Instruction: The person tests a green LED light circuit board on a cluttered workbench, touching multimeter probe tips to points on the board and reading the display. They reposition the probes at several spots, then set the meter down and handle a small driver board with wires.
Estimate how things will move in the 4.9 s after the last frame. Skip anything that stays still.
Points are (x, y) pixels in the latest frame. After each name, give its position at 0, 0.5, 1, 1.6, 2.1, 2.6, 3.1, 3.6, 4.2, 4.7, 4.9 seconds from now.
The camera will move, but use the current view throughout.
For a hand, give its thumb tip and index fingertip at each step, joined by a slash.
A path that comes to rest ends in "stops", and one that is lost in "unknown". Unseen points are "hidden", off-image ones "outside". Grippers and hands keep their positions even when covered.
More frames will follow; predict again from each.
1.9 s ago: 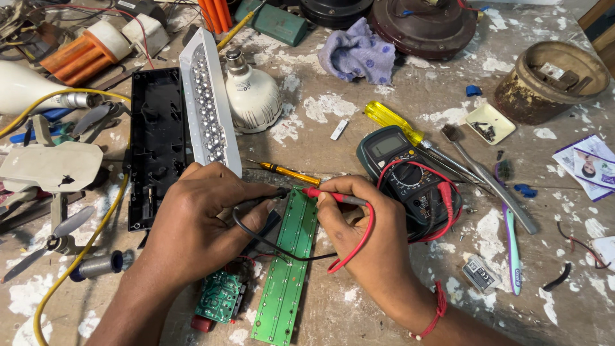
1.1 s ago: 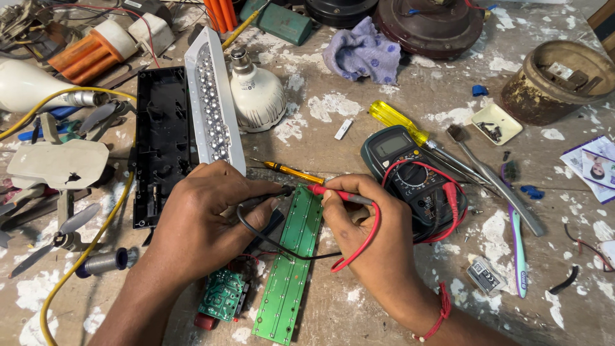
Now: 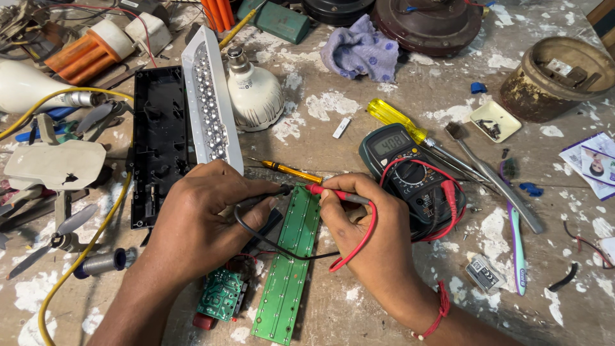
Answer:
red multimeter probe with lead: (338, 194) (338, 194) (337, 196) (339, 196) (339, 196) (340, 195) (347, 192) (402, 170) (420, 158) (365, 195) (357, 201)
black multimeter probe with lead: (264, 196) (265, 196) (265, 198) (265, 197) (259, 200) (260, 199) (269, 197) (265, 192) (265, 213) stops
left hand: (267, 212)/(271, 187) (266, 212)/(273, 188) (264, 212)/(272, 188) (263, 210)/(269, 186) (260, 211)/(267, 184) (263, 211)/(270, 184) (269, 210)/(274, 185) (268, 208)/(272, 184) (273, 215)/(273, 193) (262, 226)/(272, 206) (259, 217)/(269, 203)
right hand: (325, 197)/(328, 189) (326, 197)/(327, 189) (327, 197)/(328, 190) (327, 198)/(330, 189) (328, 199)/(333, 191) (327, 201)/(331, 190) (336, 192)/(336, 187) (369, 180)/(361, 156) (403, 164)/(411, 109) (359, 194)/(353, 188) (348, 199)/(344, 194)

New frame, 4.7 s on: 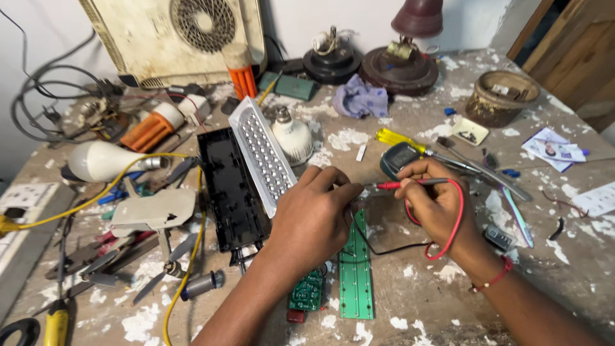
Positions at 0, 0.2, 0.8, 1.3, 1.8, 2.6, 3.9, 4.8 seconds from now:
red multimeter probe with lead: (411, 184) (406, 190) (397, 193) stops
right hand: (407, 183)/(400, 181) (398, 190)/(394, 187) (387, 196)/(387, 192) (387, 196)/(385, 192) (385, 197)/(386, 193) (385, 195)/(385, 192) (384, 194)/(385, 191) (389, 192)/(390, 190)

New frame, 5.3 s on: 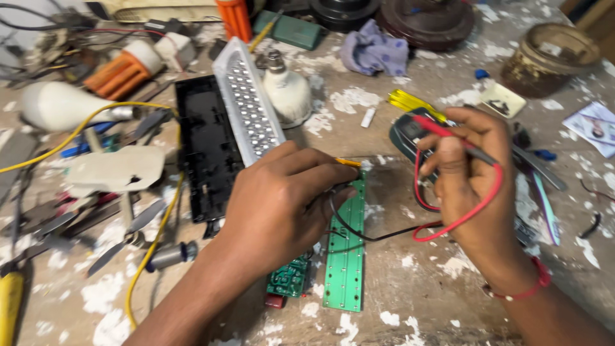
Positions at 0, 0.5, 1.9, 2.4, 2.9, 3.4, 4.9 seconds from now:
red multimeter probe with lead: (452, 137) (415, 161) (327, 171) (244, 127) (229, 121) (278, 144) (409, 157)
black multimeter probe with lead: (341, 185) (351, 170) (310, 177) (237, 140) (212, 135) (261, 157) (321, 162)
left hand: (345, 197)/(348, 175) (357, 191)/(365, 168) (332, 189)/(313, 178) (251, 135)/(233, 132) (234, 120)/(220, 115) (274, 152)/(274, 136) (330, 176)/(331, 154)
right hand: (445, 142)/(448, 120) (405, 179)/(392, 143) (478, 190)/(478, 196) (471, 107)/(477, 97) (432, 203)/(414, 185) (448, 296)/(436, 255) (395, 159)/(386, 150)

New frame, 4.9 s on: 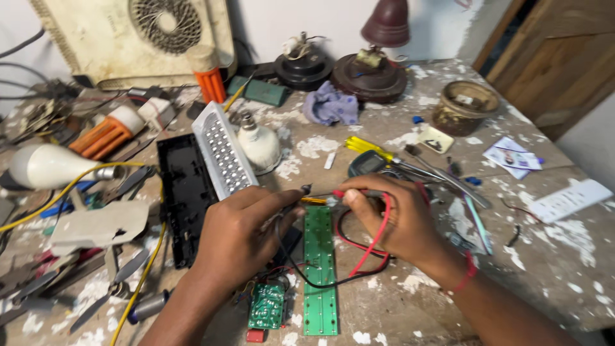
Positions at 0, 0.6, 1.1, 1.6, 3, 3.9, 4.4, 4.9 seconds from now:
red multimeter probe with lead: (359, 193) (369, 216) (386, 215) (374, 222) (370, 228) stops
black multimeter probe with lead: (290, 203) (287, 213) (289, 224) (301, 223) (308, 226) (310, 227) stops
left hand: (299, 213)/(298, 196) (293, 224)/(289, 205) (303, 227)/(299, 216) (306, 233)/(304, 219) (311, 233)/(310, 224) (313, 234)/(311, 223) (312, 238)/(310, 223) (310, 241)/(308, 225)
right hand: (349, 195)/(342, 189) (361, 215)/(351, 205) (375, 214)/(367, 210) (366, 225)/(367, 222) (360, 231)/(365, 226) stops

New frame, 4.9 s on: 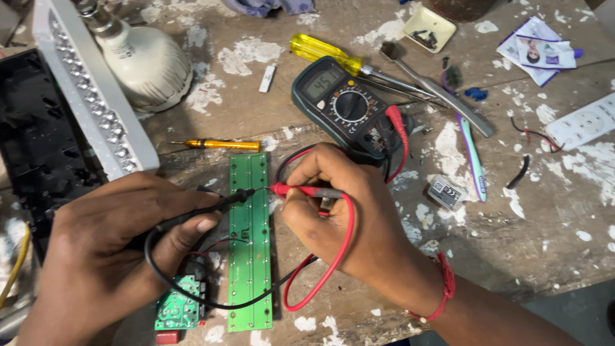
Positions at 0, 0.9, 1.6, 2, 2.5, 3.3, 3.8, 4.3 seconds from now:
red multimeter probe with lead: (306, 191) (306, 191) (322, 171) (389, 38) (411, 22) (369, 95) (381, 75) (290, 218)
black multimeter probe with lead: (207, 210) (213, 205) (185, 207) (178, 191) (183, 190) (188, 207) (183, 209) (167, 218)
dark digital multimeter: (349, 110) (349, 110) (349, 110) (350, 101) (371, 97) (345, 171) (339, 176) (339, 176)
left hand: (207, 225)/(204, 200) (209, 223)/(203, 197) (190, 214)/(188, 196) (185, 198)/(183, 182) (190, 196)/(186, 185) (193, 213)/(188, 195) (187, 216)/(183, 200) (171, 228)/(165, 205)
right hand: (294, 198)/(300, 189) (296, 198)/(303, 187) (308, 174)/(309, 170) (325, 85)/(348, 22) (346, 123)/(382, 14) (349, 204)/(341, 102) (335, 118)/(326, 61) (274, 218)/(262, 184)

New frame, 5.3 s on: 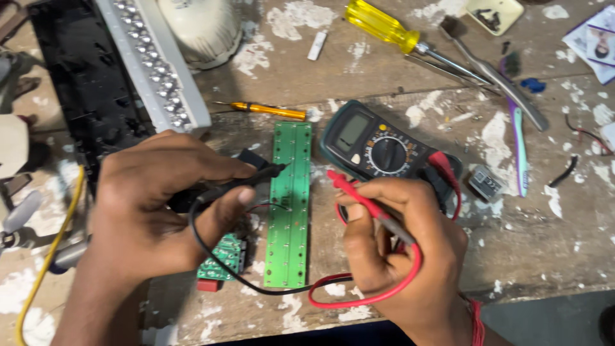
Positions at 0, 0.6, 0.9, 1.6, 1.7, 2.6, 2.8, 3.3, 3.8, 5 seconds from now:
red multimeter probe with lead: (370, 207) (342, 190) (331, 196) (333, 205) (335, 208) (347, 203) (346, 202) (344, 203) (346, 204) (343, 208)
black multimeter probe with lead: (245, 182) (240, 183) (236, 186) (243, 190) (243, 190) (249, 193) (251, 191) (252, 188) (251, 189) (253, 194)
left hand: (246, 195)/(239, 169) (249, 196)/(241, 173) (244, 197)/(237, 172) (246, 205)/(241, 180) (248, 206)/(240, 180) (257, 210)/(255, 183) (258, 208)/(256, 181) (257, 204)/(254, 179) (259, 206)/(254, 181) (255, 209)/(249, 178)
right hand: (356, 206)/(367, 192) (332, 190)/(340, 178) (319, 196)/(329, 184) (325, 206)/(331, 196) (327, 209)/(333, 199) (338, 205)/(342, 193) (339, 204)/(343, 192) (337, 204)/(341, 192) (337, 203)/(342, 193) (334, 210)/(342, 196)

